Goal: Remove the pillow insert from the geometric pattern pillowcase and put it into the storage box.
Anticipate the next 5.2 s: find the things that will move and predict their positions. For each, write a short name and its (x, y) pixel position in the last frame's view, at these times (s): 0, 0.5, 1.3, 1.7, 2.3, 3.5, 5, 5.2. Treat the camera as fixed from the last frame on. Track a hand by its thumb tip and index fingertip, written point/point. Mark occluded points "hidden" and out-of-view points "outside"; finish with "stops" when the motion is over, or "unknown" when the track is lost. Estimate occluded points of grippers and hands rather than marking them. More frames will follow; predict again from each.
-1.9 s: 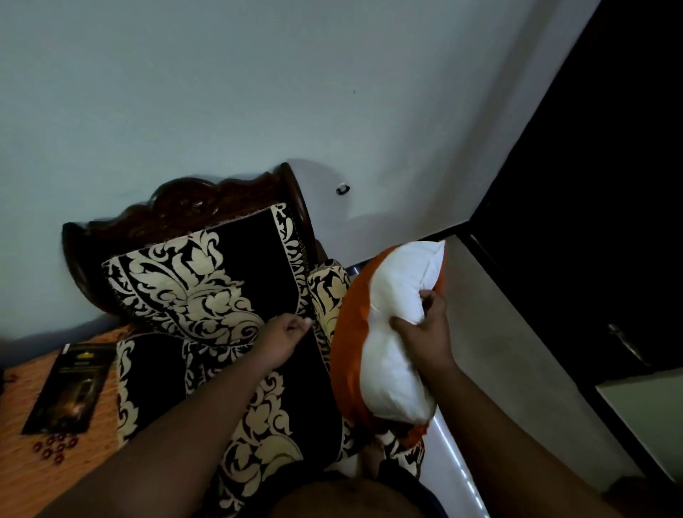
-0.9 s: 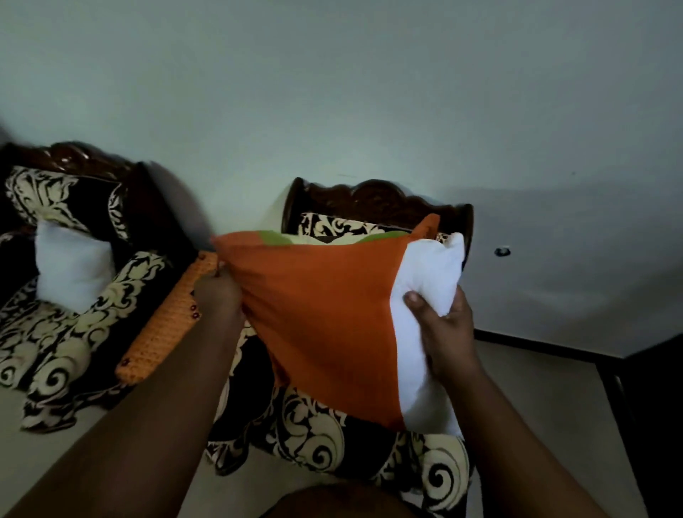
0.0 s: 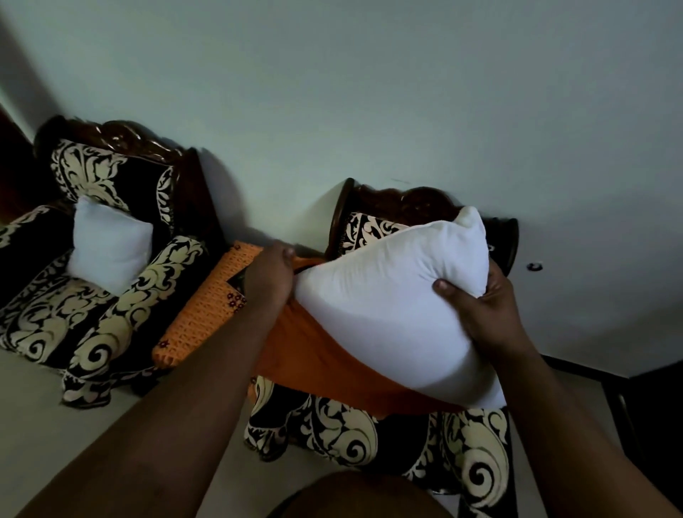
orange geometric pillowcase: (315, 363) (343, 350) (384, 313) (425, 320) (425, 312) (379, 310) (320, 352) (321, 368)
white pillow insert: (400, 315) (413, 305) (460, 301) (504, 330) (522, 322) (475, 315) (429, 359) (425, 355)
left hand: (285, 250)/(288, 257) (320, 273)/(315, 275) (400, 235)/(398, 254) (460, 253)/(446, 244) (442, 238)/(428, 230) (391, 250)/(384, 255) (313, 299)/(302, 302) (307, 314)/(293, 322)
right hand: (438, 284)/(452, 254) (456, 275)/(469, 252) (496, 287)/(533, 250) (442, 294)/(458, 261) (480, 284)/(507, 262) (506, 288)/(524, 261) (428, 336)/(453, 319) (429, 327)/(446, 311)

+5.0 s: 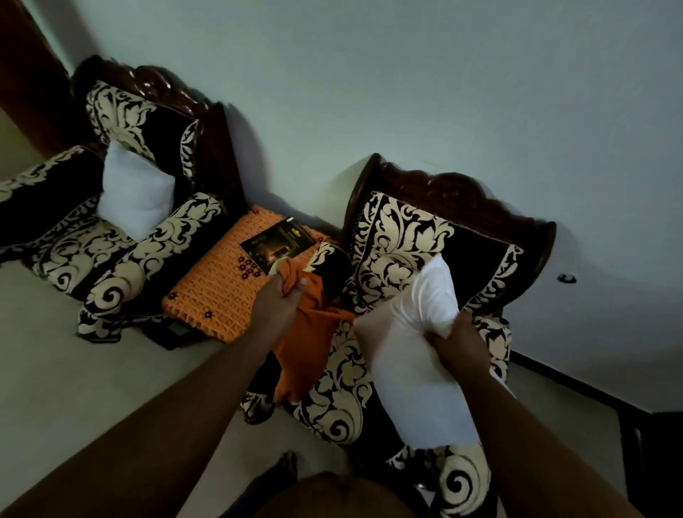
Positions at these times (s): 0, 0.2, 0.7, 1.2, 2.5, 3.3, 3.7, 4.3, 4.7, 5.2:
orange geometric pillowcase: (305, 333) (303, 350) (277, 357) (33, 413) outside outside outside hidden hidden hidden
white pillow insert: (418, 361) (417, 354) (426, 310) (426, 310) hidden hidden hidden hidden hidden hidden
left hand: (305, 278)/(295, 279) (297, 293)/(284, 298) (264, 322)/(252, 331) (12, 468)/outside outside outside outside unknown
right hand: (424, 336)/(455, 322) (429, 325)/(452, 311) (292, 349)/(286, 292) (55, 384)/(35, 380) outside outside outside unknown

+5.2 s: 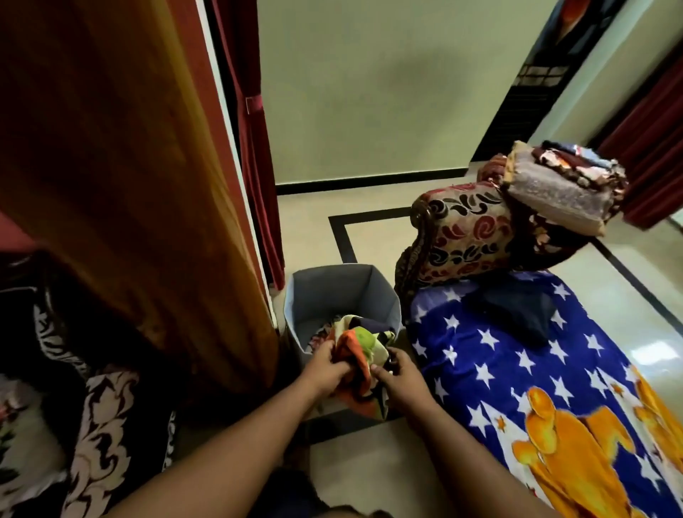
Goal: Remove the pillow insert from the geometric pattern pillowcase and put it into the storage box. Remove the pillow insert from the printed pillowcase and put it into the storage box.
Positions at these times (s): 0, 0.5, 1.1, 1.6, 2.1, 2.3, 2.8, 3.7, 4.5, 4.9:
orange geometric pillowcase: (361, 361) (357, 289) (361, 295) hidden hidden hidden hidden hidden hidden hidden
white floral printed pillowcase: (23, 438) (23, 438) (23, 438) (23, 438) (23, 438) (23, 438) (23, 438) (23, 438) outside outside
left hand: (354, 371)/(350, 352) (361, 289)/(351, 282) (348, 293)/(324, 297) (275, 403)/(243, 407) outside outside outside outside outside outside
right hand: (371, 366)/(380, 349) (370, 288)/(371, 282) (369, 283)/(364, 275) (308, 355)/(298, 338) outside/(139, 493) outside outside outside outside outside

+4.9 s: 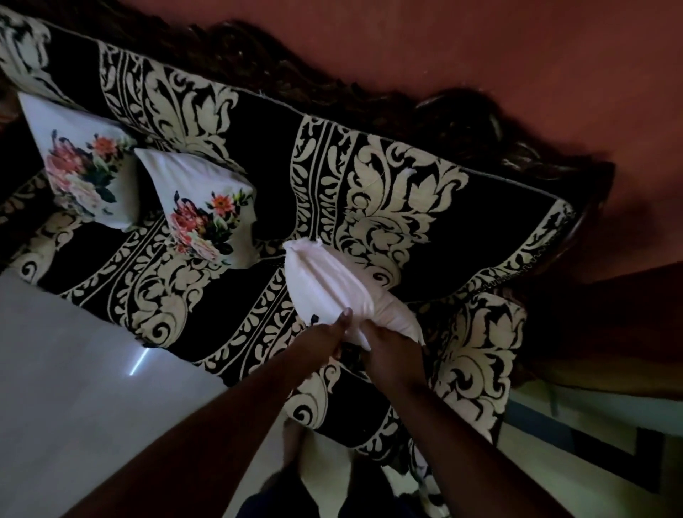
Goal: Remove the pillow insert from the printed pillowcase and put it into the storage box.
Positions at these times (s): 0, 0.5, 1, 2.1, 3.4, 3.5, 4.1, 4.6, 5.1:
white floral printed pillowcase: (347, 297) (417, 379) (517, 460) (523, 450) (501, 403) (465, 385) (425, 415) (382, 414) (378, 399)
white pillow insert with label: hidden hidden hidden hidden hidden hidden (486, 458) (512, 476) (545, 499)
left hand: (351, 306)/(347, 355) (424, 414)/(411, 413) (524, 499)/(477, 451) outside/(489, 471) (544, 430)/(540, 459) (576, 467)/(569, 473) (471, 452)/(423, 445) (335, 360)/(314, 334) (289, 318)/(282, 289)
right hand: (359, 356)/(358, 326) (407, 462)/(426, 411) outside (579, 517)/(612, 487) (579, 508)/(659, 406) (596, 507)/(656, 382) (551, 443)/(549, 399) (650, 497)/(658, 454) outside

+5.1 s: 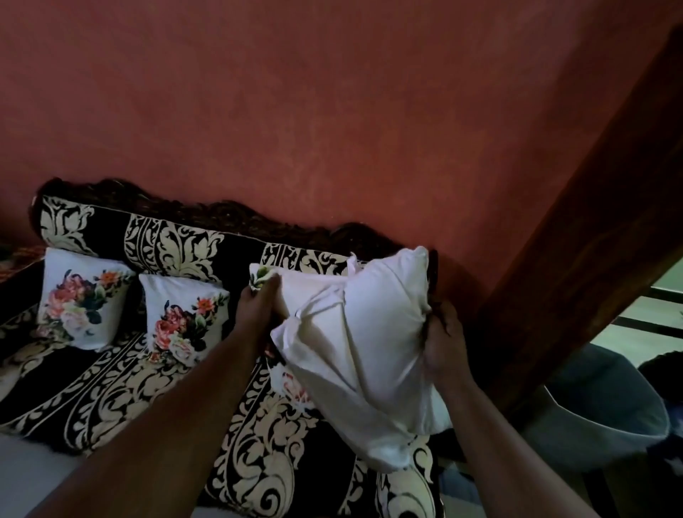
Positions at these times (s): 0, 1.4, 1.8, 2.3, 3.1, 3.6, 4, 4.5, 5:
white floral printed pillowcase: (326, 363) (300, 362) (308, 377) (363, 384) (434, 375) (359, 362) (304, 363) (363, 357) (347, 377)
white pillow insert with label: (386, 331) (380, 338) (378, 340) (356, 311) (331, 364) (288, 346) (254, 356) (263, 351) (255, 364)
left hand: (279, 272)/(271, 283) (229, 284)/(227, 298) (272, 257)/(254, 256) (328, 279)/(322, 274) (382, 303)/(354, 276) (302, 286)/(296, 292) (223, 283)/(217, 288) (158, 282)/(159, 280) (254, 292)/(248, 297)
right hand: (425, 314)/(421, 301) (398, 307)/(416, 285) (395, 292)/(425, 259) (415, 307)/(458, 275) (387, 329)/(395, 316) (394, 326)/(392, 333) (338, 317)/(339, 320) (405, 317)/(403, 320) (368, 352)/(375, 353)

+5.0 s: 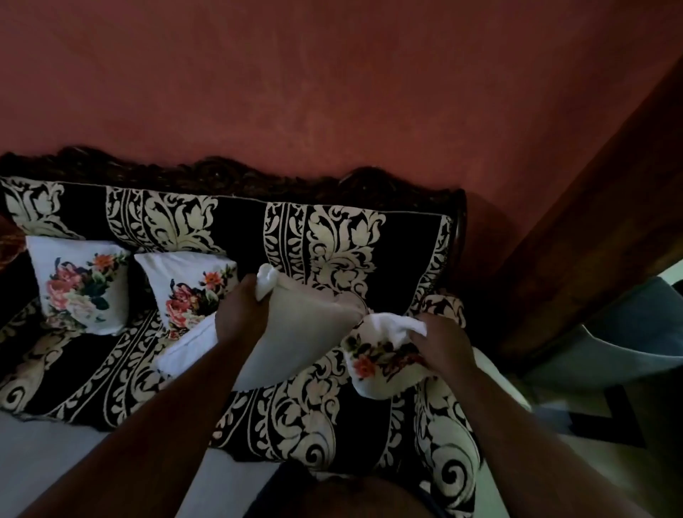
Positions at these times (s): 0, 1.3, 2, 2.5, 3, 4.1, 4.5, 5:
white floral printed pillowcase: (386, 355) (410, 368) outside outside outside outside outside outside
white pillow insert with label: (277, 333) (344, 297) (344, 297) (344, 297) (344, 297) hidden hidden hidden
left hand: (268, 278)/(261, 281) (384, 294)/(400, 286) outside outside outside outside outside outside
right hand: (408, 326)/(413, 324) (468, 422)/(465, 419) outside outside outside outside outside outside

